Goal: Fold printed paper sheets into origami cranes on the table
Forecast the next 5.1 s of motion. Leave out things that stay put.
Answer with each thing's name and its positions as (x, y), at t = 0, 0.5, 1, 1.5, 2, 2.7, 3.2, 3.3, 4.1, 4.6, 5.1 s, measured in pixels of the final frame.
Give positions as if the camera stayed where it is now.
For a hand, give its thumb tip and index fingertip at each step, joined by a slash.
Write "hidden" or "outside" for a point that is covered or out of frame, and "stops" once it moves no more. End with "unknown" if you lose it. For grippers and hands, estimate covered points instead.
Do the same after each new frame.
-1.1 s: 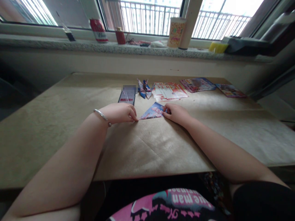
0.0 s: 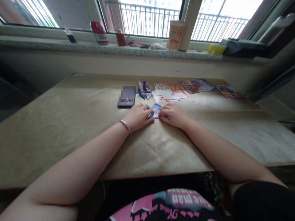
folded blue and red printed paper sheet: (156, 111) (156, 110) (157, 109) (157, 110) (155, 108) (157, 110) (156, 114) (157, 114) (162, 108) (165, 108) (167, 108)
left hand: (154, 119)/(154, 112) (153, 113)/(149, 117) (156, 113)/(152, 115) (153, 111)/(150, 112) (150, 109)/(148, 111) (153, 112)/(151, 113) (153, 114)/(153, 115) (153, 114)/(152, 115) (146, 110)/(145, 110) stops
right hand: (160, 118)/(159, 118) (161, 114)/(160, 115) (161, 114)/(160, 114) (168, 112)/(167, 112) (177, 108)/(176, 109) (161, 113)/(161, 114) (157, 115)/(158, 116) (158, 115)/(158, 116) (170, 110)/(169, 111) (173, 110)/(173, 110) (174, 112)/(173, 112)

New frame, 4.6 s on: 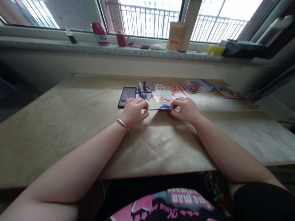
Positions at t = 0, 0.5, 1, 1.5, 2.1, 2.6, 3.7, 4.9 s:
folded blue and red printed paper sheet: (165, 108) (166, 108) (158, 114) (157, 118) (160, 117) (159, 115) (161, 109) (160, 117)
left hand: (146, 110)/(146, 111) (145, 110)/(145, 110) (150, 113)/(153, 110) (153, 120)/(155, 109) (154, 123)/(156, 115) (154, 123)/(157, 113) (154, 122)/(157, 118) (154, 119)/(154, 118)
right hand: (173, 110)/(173, 110) (174, 112)/(173, 112) (167, 116)/(166, 118) (165, 117)/(164, 119) (164, 119)/(162, 113) (161, 125)/(159, 111) (168, 109)/(163, 107) (166, 117)/(162, 118)

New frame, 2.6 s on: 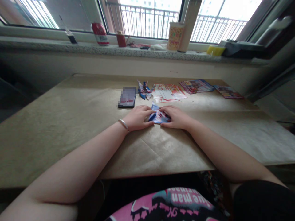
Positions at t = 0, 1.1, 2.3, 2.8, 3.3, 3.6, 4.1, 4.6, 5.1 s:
folded blue and red printed paper sheet: (159, 115) (161, 109) (160, 117) (158, 120) (159, 115) stops
left hand: (154, 123)/(157, 113) (154, 122)/(156, 118) (154, 119)/(154, 118) (155, 131)/(158, 114) (154, 118)/(156, 111) (153, 116)/(156, 104) (154, 117)/(158, 115) (157, 121)/(159, 114) (157, 120)/(158, 112)
right hand: (161, 125)/(159, 112) (168, 109)/(163, 107) (166, 117)/(162, 118) (164, 121)/(158, 118) (164, 123)/(160, 117) (165, 120)/(162, 114) (162, 120)/(166, 119) (163, 115)/(163, 115) (161, 114)/(161, 109)

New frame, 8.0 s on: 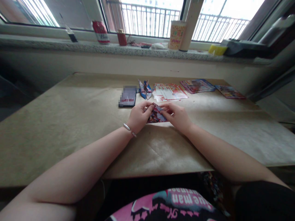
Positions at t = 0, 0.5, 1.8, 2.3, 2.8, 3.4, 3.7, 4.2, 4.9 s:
folded blue and red printed paper sheet: (157, 115) (158, 117) (164, 120) (164, 116) (163, 114) (163, 113) (162, 114) (161, 114) (159, 112)
left hand: (154, 106)/(155, 107) (157, 107)/(155, 107) (158, 116)/(159, 116) (159, 118)/(160, 116) (162, 122)/(160, 111) (159, 122)/(160, 117) (158, 122)/(158, 120) (156, 122)/(158, 121) (153, 121)/(160, 121)
right hand: (160, 112)/(158, 108) (160, 111)/(160, 110) (160, 110)/(160, 111) (158, 108)/(158, 109) (159, 104)/(159, 105) (159, 104)/(158, 105) (159, 104)/(159, 105) (159, 104)/(159, 105) (164, 118)/(159, 120)

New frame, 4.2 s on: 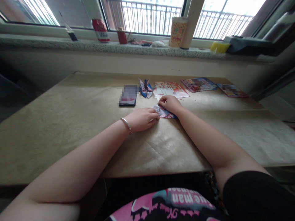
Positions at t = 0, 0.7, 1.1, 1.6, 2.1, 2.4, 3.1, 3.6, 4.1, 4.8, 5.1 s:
folded blue and red printed paper sheet: (162, 113) (159, 111) (159, 110) (161, 112) (162, 112) (162, 112) (161, 106) (160, 107) stops
left hand: (156, 121)/(159, 120) (154, 120)/(161, 120) (154, 120)/(159, 120) (154, 120)/(159, 120) (153, 120)/(159, 120) (153, 120)/(159, 120) (160, 121)/(163, 112) (154, 115)/(156, 116) (146, 116)/(144, 118) (140, 114)/(140, 116) (148, 113)/(150, 109)
right hand: (159, 103)/(160, 104) (165, 117)/(160, 119) (168, 118)/(162, 120) (176, 118)/(170, 120) (183, 118)/(178, 120) (185, 118)/(182, 120) (167, 113)/(162, 113) (167, 114)/(163, 114) stops

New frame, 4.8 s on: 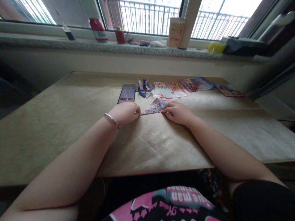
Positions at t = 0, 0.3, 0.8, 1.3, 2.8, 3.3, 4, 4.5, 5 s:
folded blue and red printed paper sheet: (157, 107) (157, 108) (158, 109) (158, 115) (160, 115) (159, 113) (160, 115) (161, 114) (154, 114)
left hand: (138, 113)/(138, 116) (146, 112)/(149, 109) (151, 115)/(153, 113) (154, 116)/(154, 108) (156, 108)/(156, 107) (156, 109)/(157, 108) (157, 108)/(156, 107) (157, 110)/(158, 104) (150, 110)/(151, 104)
right hand: (166, 114)/(161, 114) (166, 113)/(163, 114) (164, 113)/(163, 110) (162, 115)/(161, 109) (161, 105)/(160, 104) (160, 107)/(160, 108) (160, 105)/(161, 108) (163, 104)/(162, 101) (158, 117)/(157, 112)

